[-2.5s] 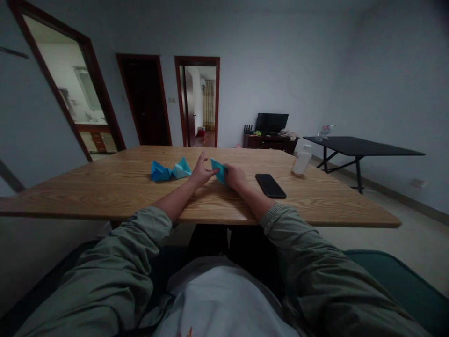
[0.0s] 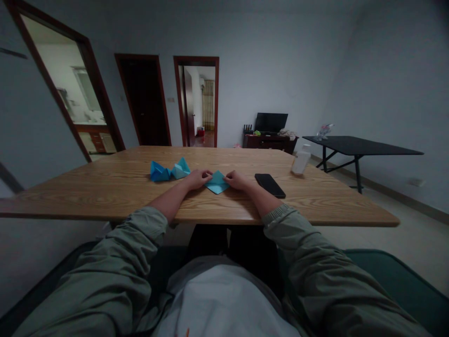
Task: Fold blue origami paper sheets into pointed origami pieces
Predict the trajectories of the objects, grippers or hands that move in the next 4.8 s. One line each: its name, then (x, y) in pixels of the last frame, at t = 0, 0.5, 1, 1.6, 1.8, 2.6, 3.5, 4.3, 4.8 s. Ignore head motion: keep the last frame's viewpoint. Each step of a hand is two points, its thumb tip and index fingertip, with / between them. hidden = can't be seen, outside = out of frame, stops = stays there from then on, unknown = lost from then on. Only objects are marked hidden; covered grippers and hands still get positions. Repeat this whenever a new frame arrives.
light blue origami paper: (217, 183) (217, 184) (217, 184) (217, 185) (218, 183) (219, 174) (217, 177) (212, 178) (213, 172)
left hand: (212, 178)/(213, 176) (210, 178)/(213, 174) (210, 181)/(212, 179) (213, 186)/(211, 169) (214, 181)/(212, 164) (217, 176)/(216, 169) (216, 176)/(217, 170) (213, 168)/(213, 169) (212, 171)/(213, 167)
right hand: (223, 178)/(228, 185) (226, 180)/(223, 178) (226, 181)/(223, 181) (222, 183)/(223, 181) (220, 180)/(223, 172) (224, 167)/(221, 170) (223, 166)/(223, 172) (220, 169)/(221, 172) (223, 166)/(222, 169)

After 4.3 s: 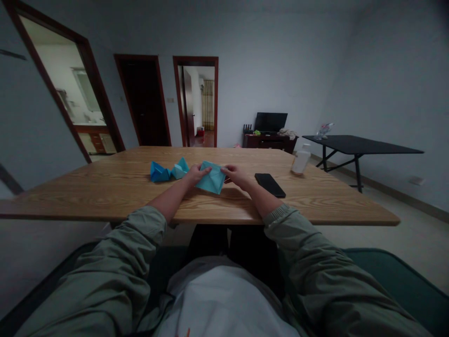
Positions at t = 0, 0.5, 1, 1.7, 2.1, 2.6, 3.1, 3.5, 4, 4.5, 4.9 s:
light blue origami paper: (212, 178) (213, 172) (216, 178) (218, 176) (220, 165) (222, 168) (222, 168) (221, 168) (220, 170) (221, 173) (225, 171)
left hand: (213, 168)/(213, 169) (212, 171)/(213, 167) (216, 177)/(216, 172) (216, 176)/(216, 172) (223, 164)/(222, 159) (223, 170)/(223, 162) (223, 173)/(221, 162) (223, 170)/(220, 160) (216, 167)/(217, 161) (220, 171)/(221, 166) (222, 171)/(223, 165)
right hand: (220, 169)/(221, 173) (223, 167)/(222, 169) (219, 172)/(221, 174) (222, 170)/(222, 166) (220, 168)/(220, 161) (218, 175)/(217, 163) (219, 174)/(220, 161) (220, 173)/(220, 161) (225, 170)/(223, 161) (226, 171)/(223, 165) (226, 168)/(227, 168)

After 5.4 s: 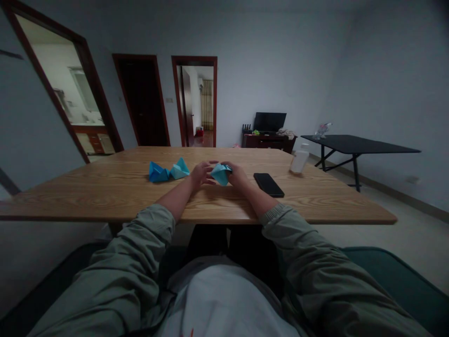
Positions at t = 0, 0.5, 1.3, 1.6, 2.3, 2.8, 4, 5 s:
left hand: (212, 164)/(219, 163) (218, 168)/(213, 159) (221, 174)/(220, 168) (221, 174)/(219, 171) (222, 176)/(221, 170) (219, 176)/(217, 174) (217, 182)/(218, 178) (220, 186)/(219, 182)
right hand: (228, 174)/(221, 164) (223, 175)/(222, 160) (218, 174)/(219, 172) (219, 176)/(220, 174) (223, 175)/(221, 172) (223, 174)/(221, 166) (228, 173)/(226, 169) (227, 185)/(226, 183)

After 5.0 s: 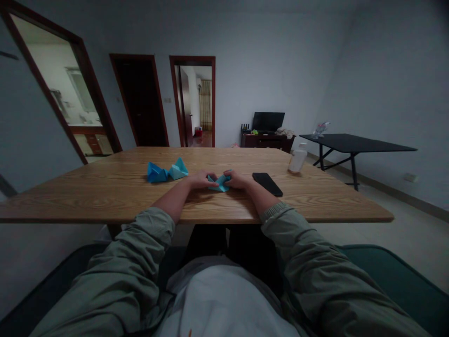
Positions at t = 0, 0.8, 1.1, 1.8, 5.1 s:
light blue origami paper: (221, 183) (221, 182) (220, 181) (218, 175) (216, 170)
left hand: (219, 186)/(217, 181) (219, 188)/(217, 184) (219, 186)/(217, 182) (218, 186)/(218, 182) (230, 192)/(244, 170)
right hand: (226, 185)/(225, 183) (226, 185)/(223, 184) (224, 182)/(221, 174) (221, 186)/(218, 183) unknown

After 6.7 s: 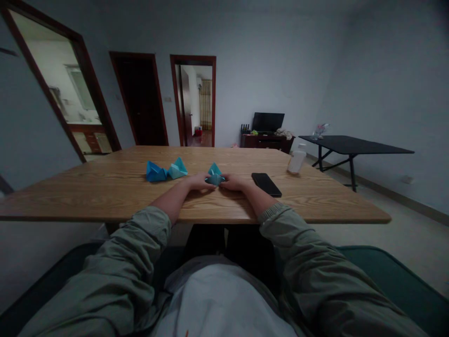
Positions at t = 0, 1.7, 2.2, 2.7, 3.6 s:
light blue origami boat: (177, 169) (180, 168) (178, 169) (181, 169) (199, 171)
dark blue origami boat: (155, 172) (155, 172) (159, 170) (161, 169) (179, 169)
left hand: (216, 189)/(214, 184) (186, 164)/(180, 156) unknown

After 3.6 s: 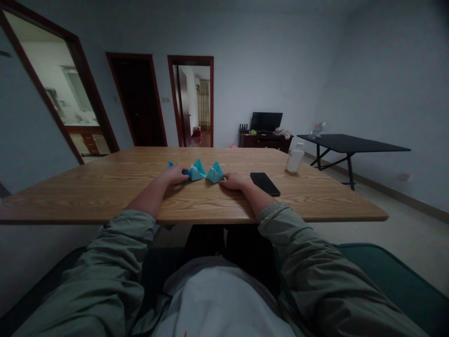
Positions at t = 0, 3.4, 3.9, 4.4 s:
dark blue origami boat: (177, 169) (178, 179) stops
left hand: (189, 177)/(187, 178) (232, 183)/(235, 180) (230, 182)/(232, 178) (230, 181)/(232, 177)

